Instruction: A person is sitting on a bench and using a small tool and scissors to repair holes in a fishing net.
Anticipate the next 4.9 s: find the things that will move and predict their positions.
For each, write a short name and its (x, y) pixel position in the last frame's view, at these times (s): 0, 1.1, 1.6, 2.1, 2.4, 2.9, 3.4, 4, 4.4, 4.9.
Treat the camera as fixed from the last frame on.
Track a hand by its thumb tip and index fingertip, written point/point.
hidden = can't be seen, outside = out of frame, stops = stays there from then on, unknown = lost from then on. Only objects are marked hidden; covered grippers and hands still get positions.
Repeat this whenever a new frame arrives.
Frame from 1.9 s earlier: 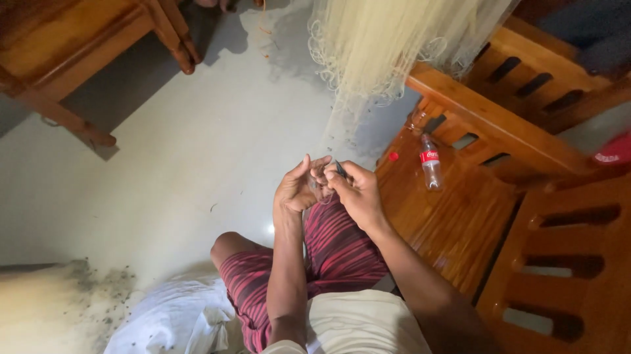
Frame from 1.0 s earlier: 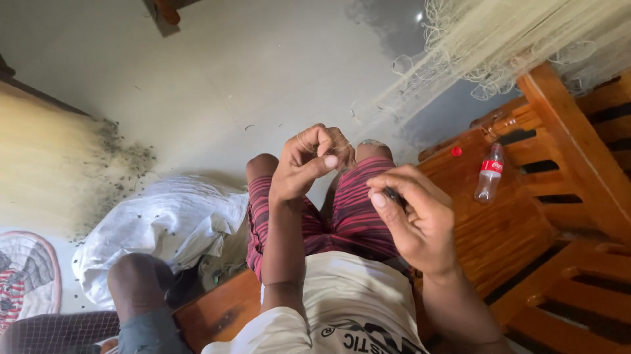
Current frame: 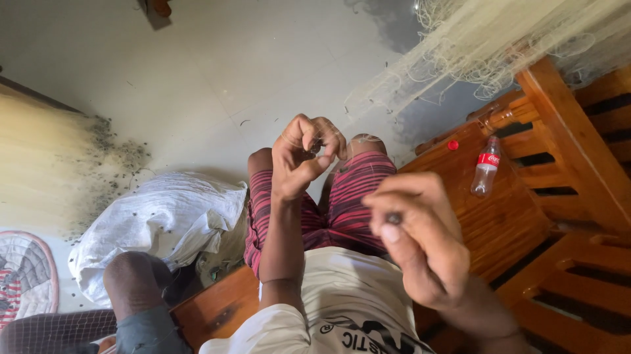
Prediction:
black netting needle: (393, 217) (365, 151) (373, 152) (366, 152) (345, 156) (400, 210) (368, 163) (358, 160) (359, 162) (399, 199)
pale nylon fishing net: (478, 47) (469, 61) (451, 66) (445, 67) (451, 66) (454, 67) (453, 70) (452, 74) stops
left hand: (330, 156)/(307, 151) (317, 140)/(316, 157) (318, 139)/(316, 158) (323, 142)/(321, 159) (340, 144)/(336, 158) (336, 140)/(329, 155) (327, 146)/(328, 161) (336, 147)/(334, 159) (345, 150)/(341, 165) (345, 146)/(343, 159)
right hand: (392, 229)/(369, 204) (371, 146)/(371, 138) (373, 151)/(373, 140) (367, 153)/(363, 139) (352, 165)/(355, 146) (406, 223)/(411, 222) (377, 162)/(368, 152) (366, 158)/(361, 153) (365, 163)/(370, 155) (404, 217)/(405, 206)

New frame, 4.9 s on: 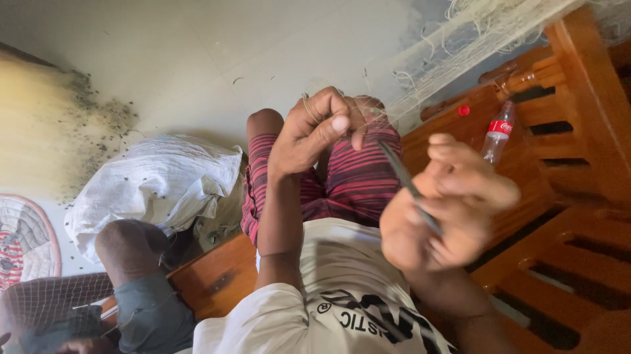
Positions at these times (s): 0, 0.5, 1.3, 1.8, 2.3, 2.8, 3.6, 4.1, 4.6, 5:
black netting needle: (410, 189) (396, 149) (403, 160) (408, 161) (388, 192) (370, 215) (463, 160) hidden hidden hidden
pale nylon fishing net: (483, 31) (477, 39) (461, 44) (453, 50) (442, 58) (440, 69) (445, 36) (488, 21) (476, 37) (467, 16)
left hand: (346, 118)/(344, 132) (325, 124)/(324, 135) (330, 120)/(315, 130) (328, 116)/(312, 126) (320, 133)/(305, 139) (326, 151)/(307, 156) (296, 119)/(293, 124) (312, 138)/(290, 119) (318, 152)/(296, 143) (318, 141)/(294, 136)
right hand: (415, 210)/(417, 198) (400, 150)/(396, 142) (381, 147)/(379, 142) (384, 146)/(381, 142) (361, 170)/(355, 169) (343, 190)/(338, 191) (447, 193)/(458, 126) (250, 253)/(240, 247) (407, 171)/(406, 164) (431, 211)/(430, 211)

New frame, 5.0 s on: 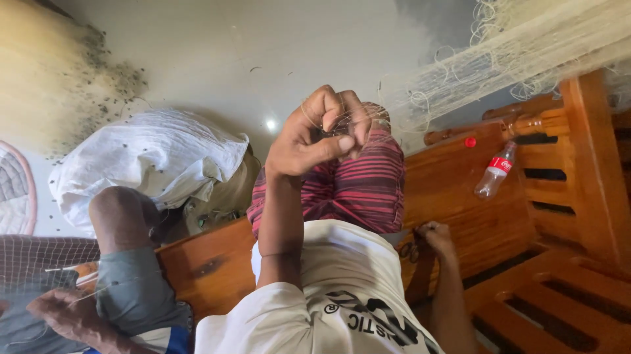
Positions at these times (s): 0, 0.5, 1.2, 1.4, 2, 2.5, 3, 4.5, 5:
black-handled scissors: (408, 249) (408, 249) (408, 249) (408, 249) (408, 249) (408, 249) (408, 249) (408, 256) (418, 237)
pale nylon fishing net: (523, 54) (493, 15) (493, 17) (503, 23) (532, 51) (524, 66) (499, 65) (455, 51) (473, 55)
left hand: (352, 140)/(330, 131) (350, 121)/(322, 111) (353, 113)/(328, 104) (354, 114)/(330, 107) (381, 128)/(363, 121) (389, 134)/(369, 126) (370, 135)/(341, 118) (344, 87)/(297, 85) (358, 88)/(305, 78)
right hand: (418, 229)/(417, 229) (409, 240)/(414, 240) (355, 159)/(358, 153) (370, 164)/(371, 162) (387, 129)/(385, 119) (388, 141)/(389, 133) (368, 149)/(371, 143) (412, 265)/(412, 267) (410, 241)/(413, 246)

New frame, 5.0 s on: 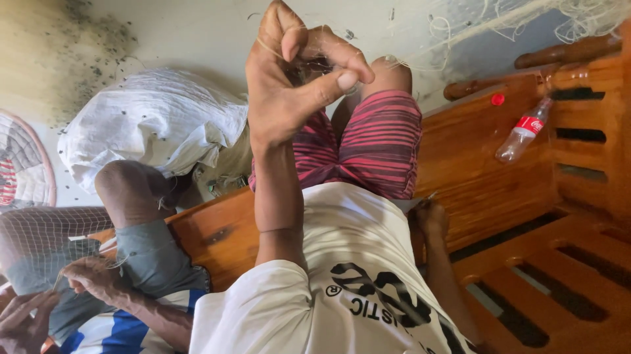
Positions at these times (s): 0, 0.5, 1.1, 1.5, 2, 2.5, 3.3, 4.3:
black-handled scissors: (430, 201) (478, 149) (410, 128) (404, 126) (396, 120) (389, 118) (387, 119) (406, 120)
pale nylon fishing net: (518, 20) (528, 16) (517, 29) (504, 36) (495, 37) (483, 40) (485, 43) (484, 35)
left hand: (358, 68)/(290, 57) (354, 45)/(299, 46) (364, 61)/(314, 60) (367, 67)/(313, 61) (368, 69)/(316, 64) (366, 74)/(315, 68) (364, 79)/(315, 71) (352, 55)/(305, 65)
right hand: (422, 205)/(424, 209) (471, 169)/(478, 135) (442, 148)/(388, 134) (434, 146)/(401, 155) (424, 141)/(385, 147) (415, 142)/(376, 129) (409, 146)/(368, 109) (417, 151)/(387, 122)

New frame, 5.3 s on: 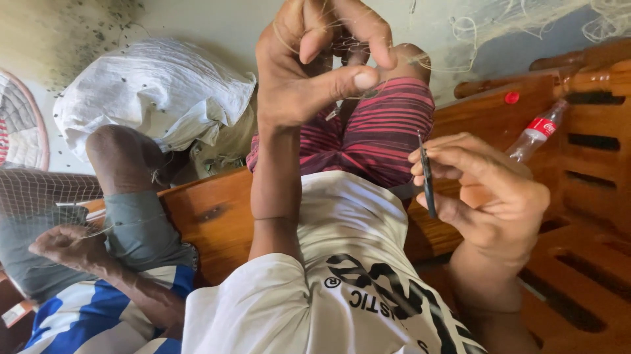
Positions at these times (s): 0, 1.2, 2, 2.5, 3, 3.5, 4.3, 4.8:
black netting needle: hidden hidden hidden hidden hidden hidden (405, 153) (560, 134)
black-handled scissors: (426, 175) (413, 131) (413, 131) (542, 121) (468, 177) (465, 180) (453, 191) (453, 191)
pale nylon fishing net: (523, 18) (525, 52) (521, 54) (527, 34) (553, 37) (540, 26) (523, 27) (552, 33)
left hand: (379, 74)/(308, 55) (377, 105)/(320, 91) (381, 110)/(322, 92) (368, 67)/(316, 60) (371, 55)/(319, 53) (377, 62)/(318, 57) (383, 74)/(320, 60) (383, 70)/(319, 69)
right hand: (418, 197)/(431, 152) (418, 162)/(433, 118) (417, 156)/(432, 117) (517, 141)/(545, 117) (461, 179)/(469, 179) (454, 144)/(466, 135) (390, 152)/(383, 141) (544, 158)/(538, 128)

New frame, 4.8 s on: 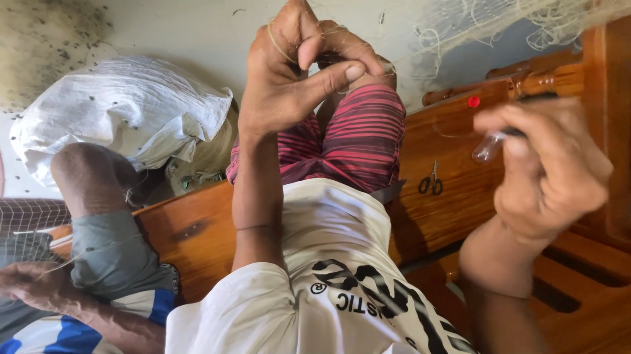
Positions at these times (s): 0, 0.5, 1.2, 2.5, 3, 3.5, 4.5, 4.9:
black netting needle: (523, 116) (430, 82) (371, 107) (276, 27) (382, 74) (450, 104) (393, 98) hidden
pale nylon fishing net: (508, 20) (515, 18) (525, 17) outside (592, 7) (534, 12) (489, 28) (479, 30)
left hand: (363, 63)/(304, 62) (372, 79)/(313, 78) (379, 84)/(326, 79) (374, 72)/(308, 57) (354, 54)/(301, 60) (351, 49)/(311, 78) (348, 68)/(296, 91) (345, 69)/(298, 93)
right hand: (512, 137)/(503, 113) (428, 75)/(424, 71) (341, 139)/(337, 90) outside unknown

